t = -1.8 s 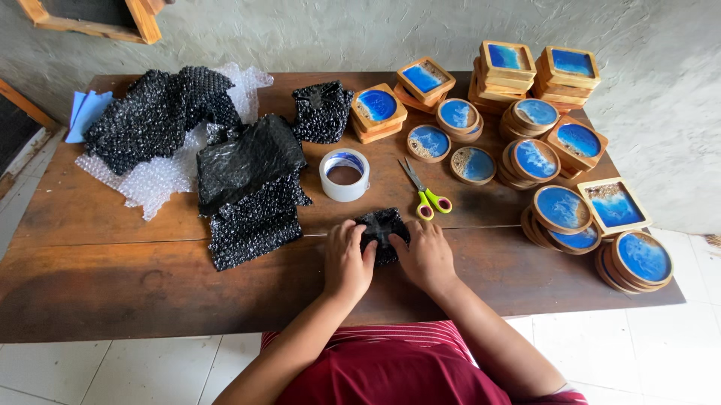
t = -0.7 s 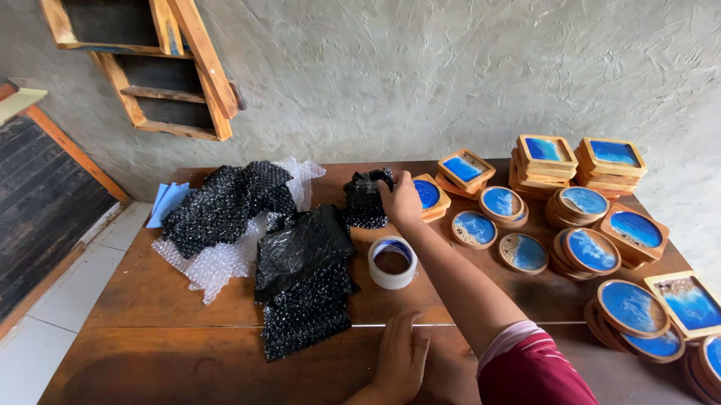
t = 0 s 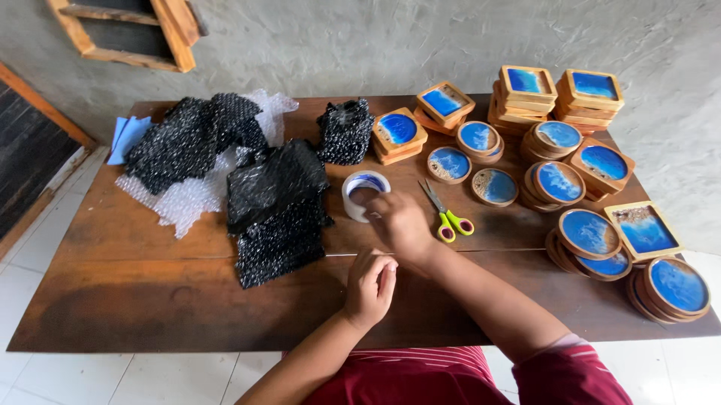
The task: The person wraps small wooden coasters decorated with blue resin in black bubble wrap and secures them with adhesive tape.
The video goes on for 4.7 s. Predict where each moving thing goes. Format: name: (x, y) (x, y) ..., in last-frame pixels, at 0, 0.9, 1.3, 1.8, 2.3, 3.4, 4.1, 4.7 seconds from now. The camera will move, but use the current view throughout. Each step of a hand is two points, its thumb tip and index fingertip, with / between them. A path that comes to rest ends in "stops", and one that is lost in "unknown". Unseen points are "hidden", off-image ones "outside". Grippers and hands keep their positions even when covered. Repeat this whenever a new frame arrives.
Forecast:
black bubble wrap piece: (277, 183) (262, 192) (366, 229) (387, 254) (416, 246) (394, 244) (383, 241) (382, 243)
clear bubble wrap sheet: (194, 197) (194, 197) (266, 187) (299, 203) (291, 189) (268, 213) stops
left hand: (392, 266)/(394, 272) (283, 242)/(267, 228) (269, 218)/(265, 217) (337, 236)/(330, 210) (317, 233)/(294, 196) (377, 265)/(382, 275) (379, 272)/(378, 286) (391, 284)/(385, 290)
right hand: (366, 213)/(372, 214) (303, 200)/(297, 197) (392, 220)/(386, 217) (427, 265)/(424, 266) (435, 290)/(439, 287) (442, 276)/(449, 276) (470, 260)/(481, 267) (426, 234)/(426, 227)

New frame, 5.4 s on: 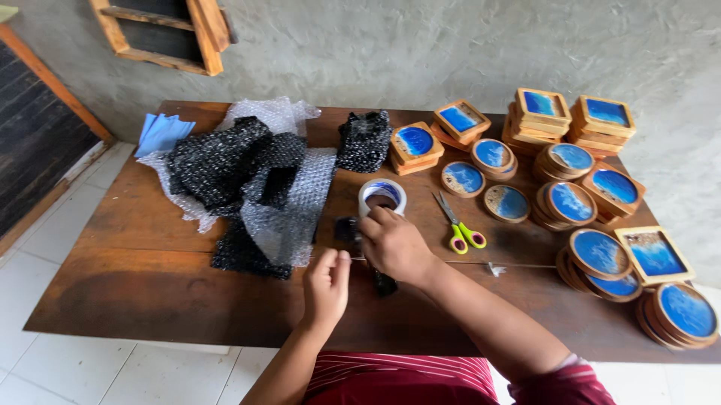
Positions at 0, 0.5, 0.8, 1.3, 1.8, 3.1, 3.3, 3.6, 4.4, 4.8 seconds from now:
black bubble wrap piece: (360, 245) (340, 266) (336, 280) (336, 280) (336, 280) (344, 254) (342, 255) (332, 240) (316, 256) (316, 256)
black bubble wrap sheet: (214, 163) (214, 163) (214, 159) (216, 165) (245, 185) (429, 265) (434, 272) (431, 284) (451, 287) (454, 287)
scissors with green handles: (457, 226) (457, 226) (457, 226) (457, 226) (457, 226) (457, 226) (457, 226) (457, 226) (497, 229) (507, 230)
left hand: (349, 257)/(351, 264) (281, 238)/(274, 226) (291, 239)/(286, 228) (264, 232)/(268, 226) (234, 205)/(250, 202) (400, 271)/(388, 242) (364, 271)/(352, 225) (335, 259)/(339, 217) (435, 320)/(436, 275) (434, 319)/(437, 273)
right hand: (362, 235)/(360, 223) (255, 201)/(255, 199) (209, 209)/(216, 189) (220, 201)/(229, 195) (279, 224)/(286, 218) (476, 260)/(480, 251) (486, 271)/(491, 265) (485, 294)/(497, 295) (490, 225)/(490, 222) (456, 200)/(472, 163)

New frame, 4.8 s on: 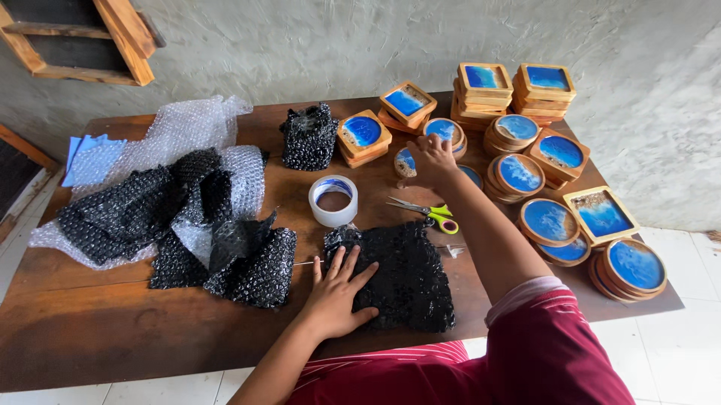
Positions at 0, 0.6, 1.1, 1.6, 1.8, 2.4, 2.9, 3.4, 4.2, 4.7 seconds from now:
black bubble wrap sheet: (394, 276) (388, 277) (377, 273) (377, 274) (377, 274) (386, 274) (383, 269) (371, 270) (376, 273) (379, 265)
round wooden coaster with blue resin: (410, 163) (385, 234) (375, 267) (378, 266) (378, 266) (381, 266) (383, 265) (378, 264) (386, 269) (376, 261)
left hand: (377, 311)/(377, 263) (377, 291)/(368, 253) (356, 287)/(357, 248) (333, 226)/(339, 207) (333, 229)/(338, 217) (371, 265)/(373, 245) (392, 284)/(376, 251) (385, 284)/(385, 251) (390, 259)/(394, 246) (429, 256)/(430, 259)
right hand: (397, 185)/(409, 145) (378, 262)/(375, 205) (363, 303)/(366, 237) (355, 216)/(359, 207) (389, 210)/(384, 203) (405, 233)/(406, 216) (412, 257)/(428, 254) (401, 266)/(395, 261) (460, 249)/(453, 228) (474, 243)/(474, 224)

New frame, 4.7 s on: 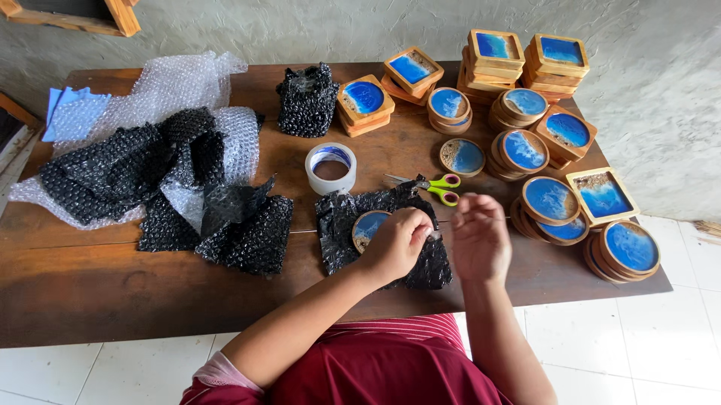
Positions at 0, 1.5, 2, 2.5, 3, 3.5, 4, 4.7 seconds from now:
black bubble wrap sheet: (377, 236) (375, 239) (366, 239) (362, 239) (357, 240) (359, 230) (369, 231) (377, 230)
round wooden coaster with blue resin: (374, 232) (379, 234) (374, 236) (368, 230) (367, 236) (361, 220) hidden hidden
left hand: (429, 229)/(429, 231) (387, 251)/(376, 222) (385, 253)/(381, 226) (360, 234)/(362, 226) (334, 235)/(321, 232) (342, 207)/(339, 209) (357, 222)/(359, 202) (369, 229)/(377, 220)
right hand: (475, 217)/(477, 198) (404, 233)/(407, 222) (397, 226)/(390, 216) (373, 238)/(373, 210) (371, 239)/(368, 212) (363, 220)/(361, 195) (375, 214)/(365, 199) (362, 187)/(362, 183)

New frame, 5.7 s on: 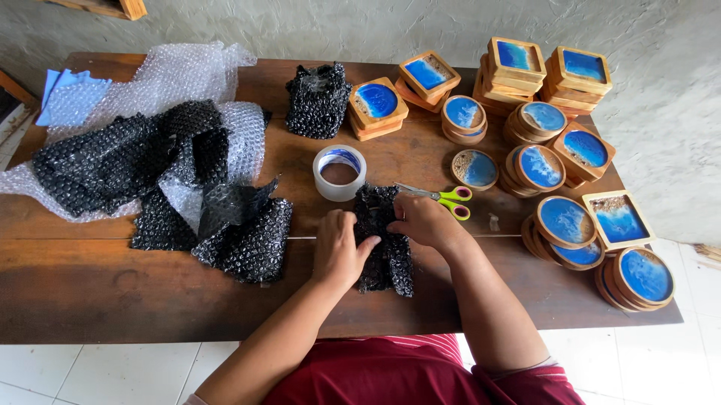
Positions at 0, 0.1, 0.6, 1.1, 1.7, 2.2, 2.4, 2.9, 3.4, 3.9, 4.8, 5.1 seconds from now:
left hand: (378, 239)/(355, 216) (381, 239)/(361, 217) (394, 251)/(376, 221) (368, 237)/(371, 219) (373, 241)/(367, 227) (373, 232)/(380, 228) (369, 237)/(380, 223) (381, 239)/(394, 190) (385, 231)/(386, 206) (385, 244)/(384, 215) (354, 191)/(359, 173) (358, 196)/(359, 178)
right hand: (388, 231)/(400, 217) (387, 230)/(401, 216) (381, 213)/(390, 225) (385, 196)/(387, 193) (381, 235)/(397, 227) (407, 221)/(402, 223) (401, 224)/(398, 229) (401, 228)/(397, 233) (393, 234)/(390, 220) (384, 198)/(374, 191) (372, 186)/(373, 174) (368, 187)/(369, 175)

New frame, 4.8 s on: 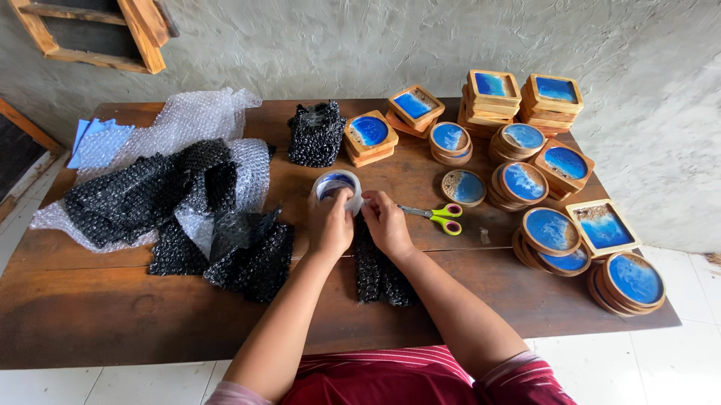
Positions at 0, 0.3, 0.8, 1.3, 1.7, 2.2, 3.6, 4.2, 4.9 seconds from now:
roll of clear adhesive tape: (337, 194) (335, 201) (339, 203) (336, 205) (336, 205) (332, 202) (323, 271) (364, 319) (383, 325)
left hand: (349, 213)/(352, 196) (352, 217)/(352, 199) (354, 223)/(355, 206) (353, 220)/(353, 204) (355, 218)/(360, 197) (354, 216)/(358, 192) (328, 250)/(320, 221) (365, 280)/(368, 255) (369, 298)/(386, 280)
right hand: (366, 208)/(366, 196) (361, 208)/(362, 197) (367, 206)/(366, 206) (367, 207)/(366, 208) (372, 205)/(369, 207) (374, 202)/(371, 206) (318, 214)/(317, 215) (356, 237)/(356, 240) (361, 256)/(357, 256)

